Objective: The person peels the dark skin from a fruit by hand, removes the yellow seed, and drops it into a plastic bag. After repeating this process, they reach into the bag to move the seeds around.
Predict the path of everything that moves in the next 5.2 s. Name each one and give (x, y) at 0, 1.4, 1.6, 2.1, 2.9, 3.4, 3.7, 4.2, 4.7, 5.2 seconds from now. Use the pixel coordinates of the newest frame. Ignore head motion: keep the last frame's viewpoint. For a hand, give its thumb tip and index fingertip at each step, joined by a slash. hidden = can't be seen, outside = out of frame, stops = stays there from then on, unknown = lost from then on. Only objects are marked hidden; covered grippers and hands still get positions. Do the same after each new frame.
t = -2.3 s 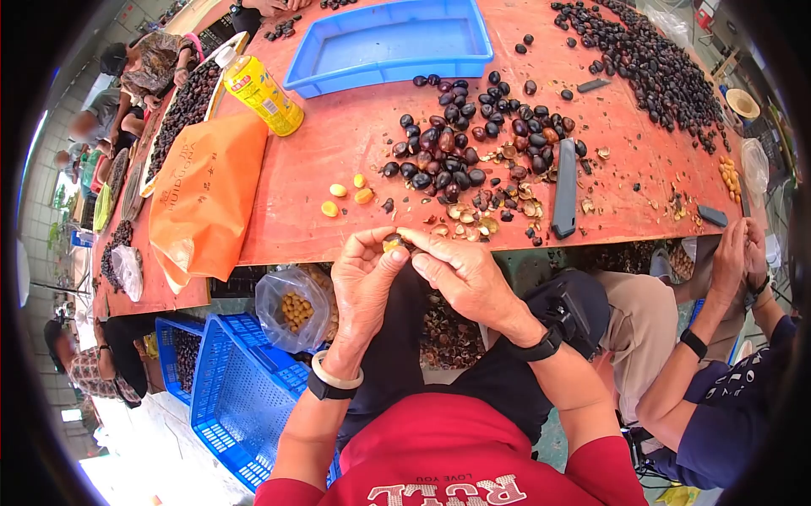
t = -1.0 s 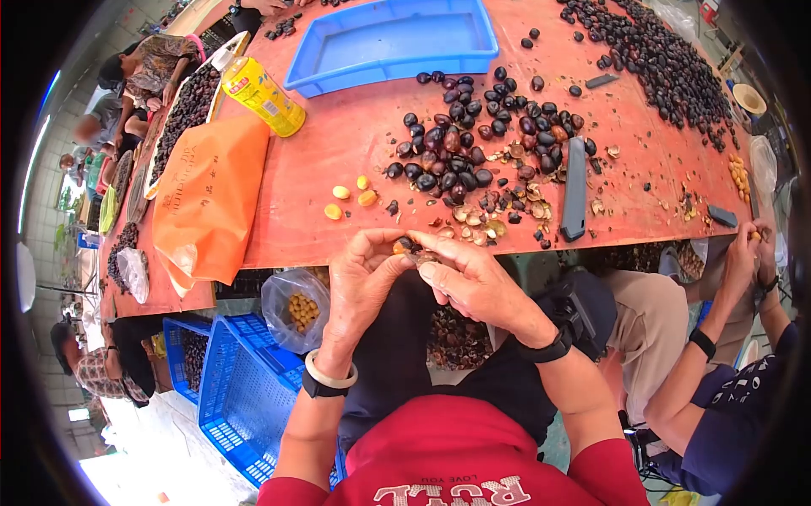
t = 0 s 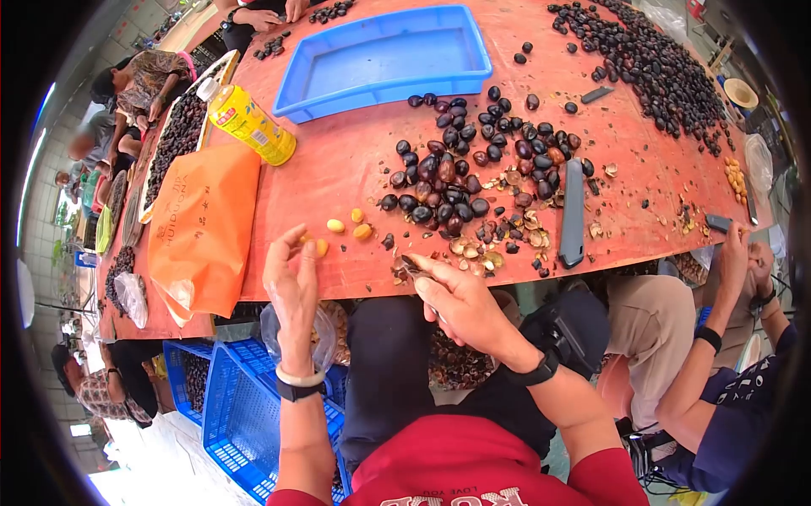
small white-handled knife: (423, 288) (458, 295) (457, 292) (459, 295) (480, 292) (465, 300) (460, 305) (452, 307) (449, 307) (443, 306)
dark fruit with yellow seed: (421, 214) (421, 214) (421, 214) (421, 214) (421, 214) (416, 221) (412, 247) (417, 255) (415, 256) (406, 256)
left hand: (309, 243)/(301, 229) (354, 220)/(347, 218) (344, 219)/(339, 221) (259, 333)/(256, 329) (414, 229)/(412, 206) (418, 236)/(409, 214) (418, 257)/(412, 234) (417, 268)/(412, 238) (416, 269)/(411, 237) (408, 271)/(398, 250)
right hand: (424, 283)/(409, 266) (444, 256)/(434, 236) (444, 258)/(432, 238) (443, 259)/(432, 238) (478, 251)/(463, 228) (459, 266)/(444, 243) (452, 274)/(437, 244) (446, 279)/(431, 244) (444, 280)/(429, 247) (433, 279)/(417, 247)

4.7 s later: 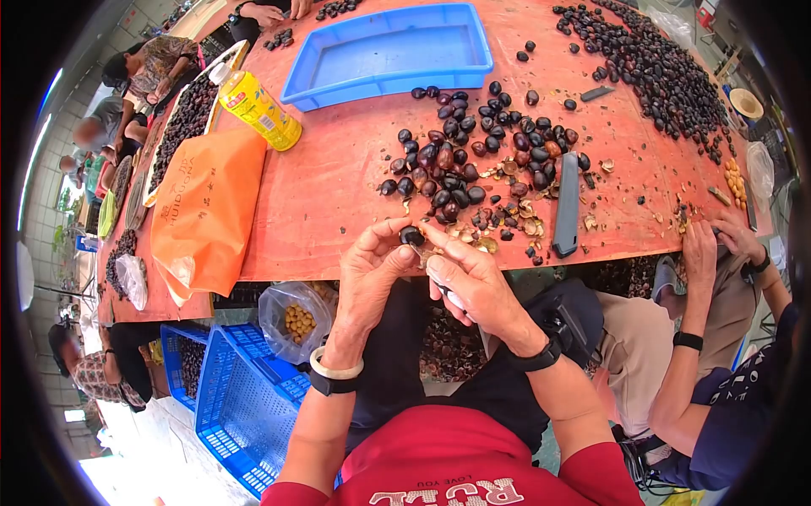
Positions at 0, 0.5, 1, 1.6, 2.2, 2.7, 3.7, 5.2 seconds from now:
small white-handled knife: (442, 287) (436, 286) (428, 274) (441, 281) (421, 261) (406, 266) (424, 264) (429, 278)
dark fruit with yellow seed: (411, 237) (402, 236) (402, 237) (411, 238) (400, 235) (378, 227) (399, 235) (384, 223)
left hand: (411, 248)/(408, 219) (403, 251)/(395, 230) (406, 249)/(398, 228) (411, 250)/(409, 224) (402, 246)/(400, 222) (373, 234)/(375, 216) (398, 244)/(397, 230) (376, 231)/(378, 211)
right hand: (437, 258)/(424, 229) (427, 257)/(413, 228) (425, 253)/(415, 220) (436, 258)/(423, 228) (423, 262)/(413, 227) (400, 238)/(386, 216) (426, 255)/(409, 229) (423, 242)/(401, 219)

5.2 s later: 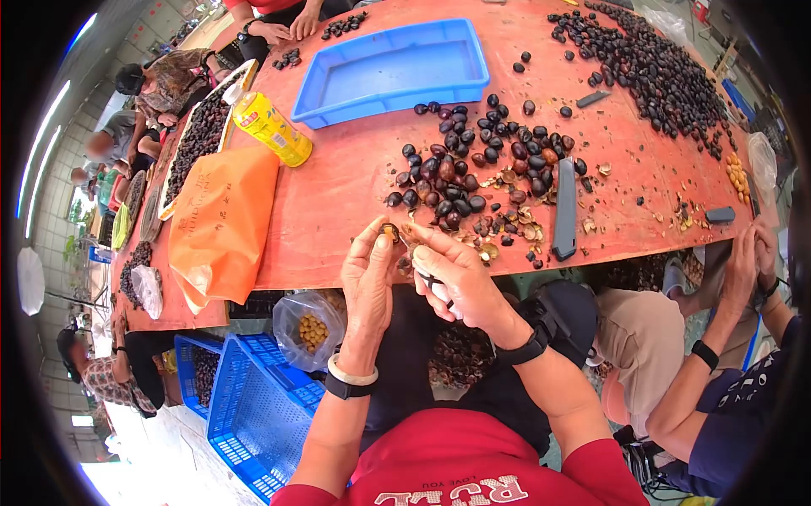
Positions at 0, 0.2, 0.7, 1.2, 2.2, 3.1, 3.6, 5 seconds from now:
left hand: (382, 239)/(384, 221) (389, 242)/(390, 225) (399, 244)/(393, 229) (396, 243)/(389, 232) (395, 243)/(389, 231) (397, 252)/(388, 232) (391, 247)/(381, 231) (386, 243)/(388, 231)

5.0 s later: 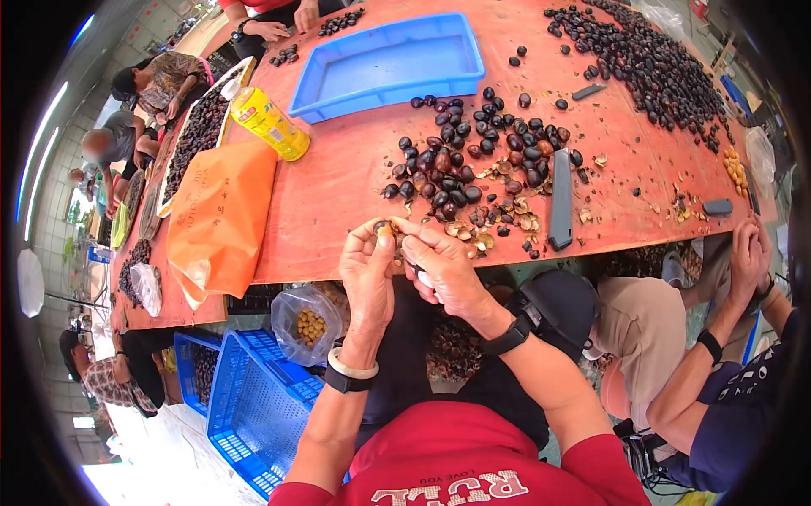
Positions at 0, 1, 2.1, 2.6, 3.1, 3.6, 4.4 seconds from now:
small white-handled knife: (418, 272) (433, 281) (430, 257) (428, 258) (438, 269) (449, 264) (452, 272)
dark fruit with yellow seed: (384, 230) (389, 227) (404, 236) (390, 230) (406, 238) (414, 243) (418, 247)
left hand: (383, 233)/(384, 222) (386, 235)/(387, 216) (408, 239)/(410, 225) (392, 236)/(394, 217) (405, 245)/(407, 230) (412, 249)/(411, 229) (415, 254)/(416, 239)
right hand: (410, 241)/(393, 225) (427, 252)/(407, 224) (428, 250)/(414, 226) (422, 226)/(401, 210) (430, 255)/(414, 227) (435, 227)/(419, 212) (442, 258)/(423, 235)

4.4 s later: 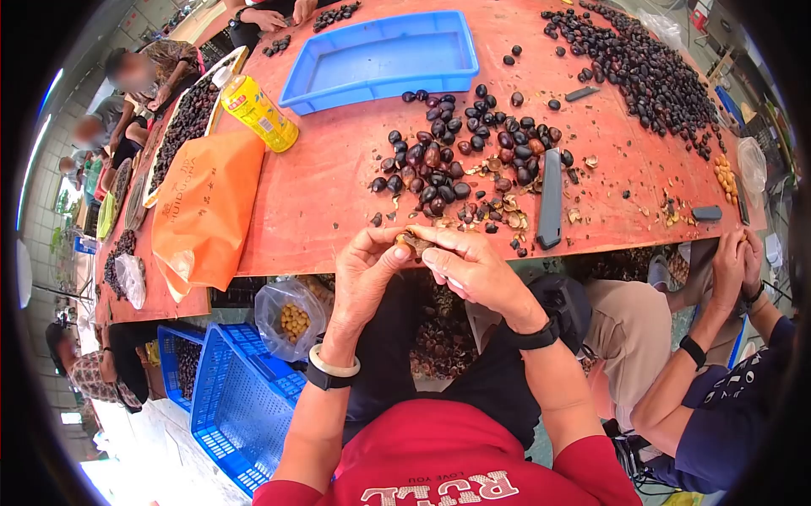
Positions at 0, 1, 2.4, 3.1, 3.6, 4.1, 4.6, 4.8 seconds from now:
small white-handled knife: (440, 268) (426, 273) (418, 276) (414, 269) (407, 256) (427, 276) (434, 279) (437, 278)
dark fruit with yellow seed: (405, 242) (382, 226) (380, 228) (378, 226) (372, 224) (385, 236) (393, 241) (398, 245)
left hand: (403, 249)/(403, 234) (379, 233)/(383, 216) (383, 237)/(379, 219) (381, 236)/(377, 219) (368, 229)/(369, 214) (387, 244)/(378, 219) (393, 248)/(387, 227) (398, 252)/(391, 231)
right hand: (430, 253)/(411, 230) (420, 239)/(400, 218) (408, 245)/(390, 223) (407, 236)/(385, 221) (403, 225)/(382, 215) (416, 245)/(397, 219) (420, 258)/(405, 230) (425, 254)/(406, 229)

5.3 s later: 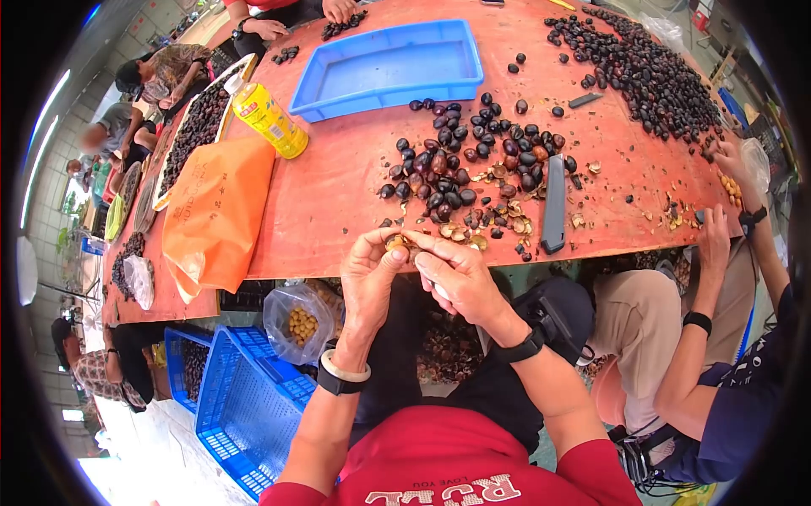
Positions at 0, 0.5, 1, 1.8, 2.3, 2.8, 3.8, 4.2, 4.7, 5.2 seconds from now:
small white-handled knife: (433, 281) (429, 282) (435, 280) (419, 259) (423, 265) (427, 276) (442, 272) (429, 279) (437, 279) (445, 279)
dark fruit with yellow seed: (397, 244) (390, 234) (398, 240) (393, 240) (388, 229) (392, 230) (349, 220) (337, 216) (323, 211) (323, 211)
dark round fruit: (387, 191) (387, 191) (387, 191) (387, 191) (387, 191) (387, 191) (387, 191) (387, 191) (382, 200) (411, 234)
left hand: (403, 253)/(399, 232) (386, 243)/(390, 222) (400, 248)/(401, 227) (400, 247)/(396, 232) (384, 234)/(390, 219) (391, 236)/(389, 217) (356, 224)/(348, 209) (343, 213)/(335, 190) (384, 216)/(381, 193) (414, 251)/(409, 218)
right hand: (422, 257)/(405, 235) (421, 254)/(403, 229) (425, 257)/(410, 235) (416, 256)/(400, 231) (420, 234)/(399, 220) (419, 245)/(402, 225) (430, 241)/(417, 225) (432, 284)/(415, 266) (429, 263)/(414, 240) (437, 250)/(421, 231)

